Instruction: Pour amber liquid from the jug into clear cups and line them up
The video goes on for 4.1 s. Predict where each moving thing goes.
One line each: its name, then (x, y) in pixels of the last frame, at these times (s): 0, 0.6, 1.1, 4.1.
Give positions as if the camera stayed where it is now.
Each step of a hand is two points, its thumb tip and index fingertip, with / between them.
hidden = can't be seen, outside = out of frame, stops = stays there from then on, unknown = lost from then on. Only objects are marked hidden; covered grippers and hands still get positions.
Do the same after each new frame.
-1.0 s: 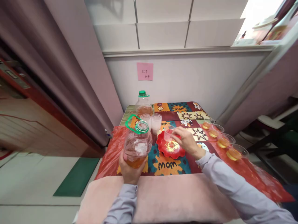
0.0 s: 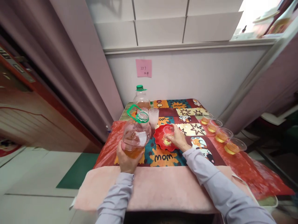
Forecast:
right hand: (167, 135)/(170, 124) (153, 136)/(159, 121) (148, 140)/(155, 125) (161, 131)/(155, 128)

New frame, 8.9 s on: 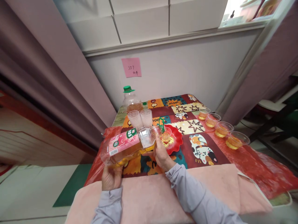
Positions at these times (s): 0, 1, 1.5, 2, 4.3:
clear plastic cup: (166, 135) (166, 135) (166, 135) (166, 135) (193, 104)
right hand: (156, 133)/(149, 131) (156, 134)/(149, 132) (155, 134)/(149, 130) (146, 135)/(145, 127) (190, 103)/(197, 97)

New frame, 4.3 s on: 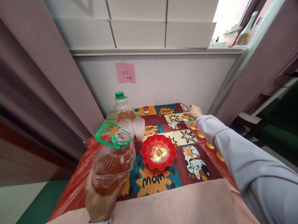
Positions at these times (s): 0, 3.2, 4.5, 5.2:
open plastic jug with green handle and pink label: hidden (113, 162) (117, 159) (121, 159)
clear plastic cup: (187, 114) (191, 121) stops
right hand: (184, 114)/(190, 108) (154, 121)/(152, 120) (159, 151)/(159, 152) (156, 150)/(161, 135)

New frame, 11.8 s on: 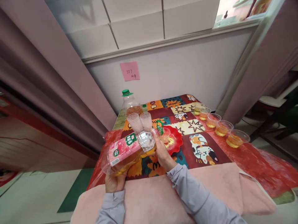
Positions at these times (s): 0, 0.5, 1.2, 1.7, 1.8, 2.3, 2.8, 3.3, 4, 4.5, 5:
right hand: (155, 133)/(147, 134) (155, 133)/(148, 134) (155, 133)/(148, 133) (155, 133)/(148, 133) (155, 133)/(147, 133) (155, 133)/(147, 134) (155, 133)/(147, 134) (156, 133)/(147, 137) (155, 133)/(151, 135) (140, 138)/(145, 134) (143, 144)/(145, 134)

